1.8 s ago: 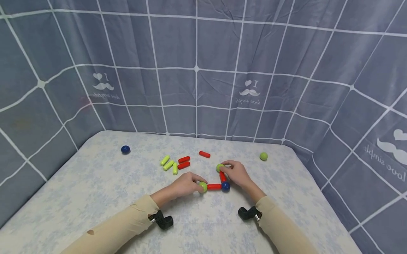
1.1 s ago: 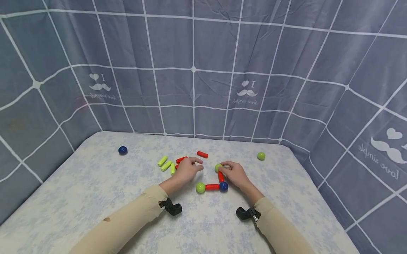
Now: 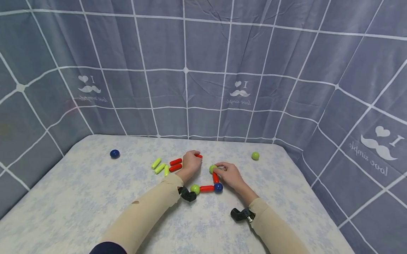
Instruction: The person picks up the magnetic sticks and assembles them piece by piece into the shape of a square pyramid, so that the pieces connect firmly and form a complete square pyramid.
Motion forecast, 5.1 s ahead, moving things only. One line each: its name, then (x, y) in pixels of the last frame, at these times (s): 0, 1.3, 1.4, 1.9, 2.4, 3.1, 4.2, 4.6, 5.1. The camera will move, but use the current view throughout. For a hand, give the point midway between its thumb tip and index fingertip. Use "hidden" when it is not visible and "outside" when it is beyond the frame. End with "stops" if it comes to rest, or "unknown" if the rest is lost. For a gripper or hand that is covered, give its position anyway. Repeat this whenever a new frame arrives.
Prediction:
red magnetic stick: (198, 156) (202, 166) (203, 167) (205, 169) stops
left hand: (198, 156) (202, 168) (202, 168) (205, 172) (205, 170) (181, 162) (126, 150) (113, 150) (110, 150)

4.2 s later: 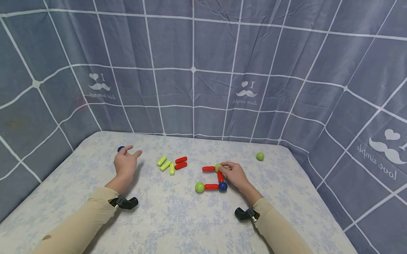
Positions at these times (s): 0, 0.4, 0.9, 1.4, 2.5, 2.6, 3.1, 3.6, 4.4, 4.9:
dark blue magnetic ball: (121, 150) (121, 150) (122, 150) (122, 150) (134, 148) (136, 149) (152, 150) (166, 154) (187, 165) (195, 169)
left hand: (133, 147) (121, 147) (117, 146) (117, 149) (130, 147) (133, 147) (148, 148) (163, 152) (186, 164) (195, 169)

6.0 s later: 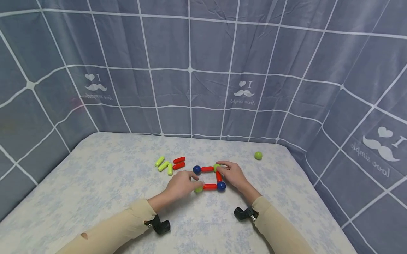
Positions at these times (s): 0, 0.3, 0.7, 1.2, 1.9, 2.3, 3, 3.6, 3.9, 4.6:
red magnetic stick: (179, 166) (179, 166) (179, 166) (179, 166) (182, 169) (185, 173) (193, 177) (195, 178) stops
left hand: (199, 182) (200, 188) (199, 185) (183, 167) (179, 171) (183, 178) (191, 181) stops

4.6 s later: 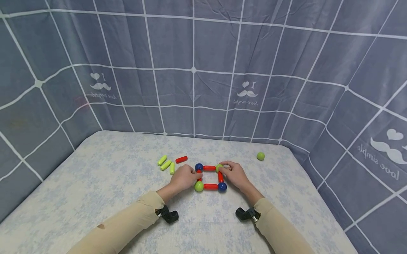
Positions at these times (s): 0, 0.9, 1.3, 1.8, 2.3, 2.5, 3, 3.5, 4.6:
red magnetic stick: (181, 159) (181, 159) (184, 159) (184, 157) (185, 160) (186, 162) (188, 163) (188, 161) (197, 166)
left hand: (195, 179) (191, 169) (186, 161) (182, 159) (179, 165) (180, 167) (183, 167) (184, 164) (195, 169)

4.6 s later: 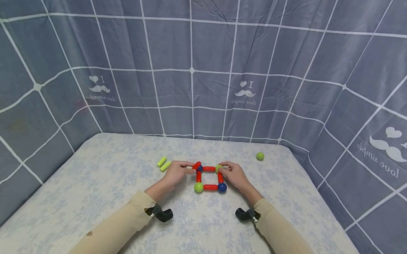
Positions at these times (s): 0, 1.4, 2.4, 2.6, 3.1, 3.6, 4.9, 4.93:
red magnetic stick: (209, 169) (209, 169) (212, 167) (216, 169) (219, 175) stops
dark blue magnetic ball: (200, 169) (200, 169) (203, 163) (207, 163) (216, 167) stops
red magnetic stick: (199, 177) hidden (200, 171) (202, 170) (207, 168) stops
red magnetic stick: (196, 167) (198, 177) (195, 171) (196, 168) (197, 162) stops
left hand: (194, 169) (196, 178) (192, 177) (192, 173) (193, 167) (196, 165) (177, 168) (177, 168)
right hand: (216, 167) (216, 167) (217, 170) (221, 174) (219, 185) (219, 177) (215, 167) (215, 167)

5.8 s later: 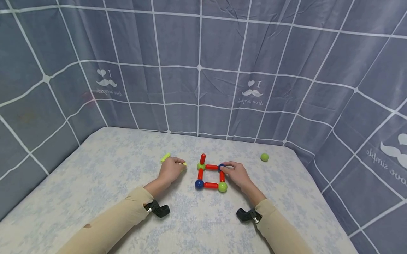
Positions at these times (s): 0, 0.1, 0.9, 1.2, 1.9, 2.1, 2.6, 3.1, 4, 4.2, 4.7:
red magnetic stick: (222, 176) (222, 176) (222, 176) (222, 176) (222, 176) (222, 176) (222, 176) (221, 178) (210, 183) stops
dark blue magnetic ball: (222, 168) (222, 168) (222, 168) (222, 168) (222, 168) (222, 168) (222, 167) (224, 169) (221, 183) stops
red magnetic stick: (212, 167) (212, 167) (212, 167) (212, 167) (212, 167) (212, 167) (212, 167) (215, 167) (220, 174) stops
red magnetic stick: (203, 159) (203, 159) (203, 159) (203, 159) (203, 159) (203, 159) (203, 159) (206, 155) (220, 159) stops
lime green magnetic stick: (183, 167) (184, 168) (194, 170) (197, 172) (202, 175) (202, 175) (202, 175) (198, 170) (199, 159) stops
left hand: (184, 165) (185, 165) (195, 166) (198, 167) (201, 171) (201, 171) (201, 179) (196, 175) (196, 163) stops
right hand: (219, 167) (219, 167) (219, 167) (219, 167) (219, 167) (219, 167) (219, 166) (221, 169) (219, 184) (220, 175) (218, 166)

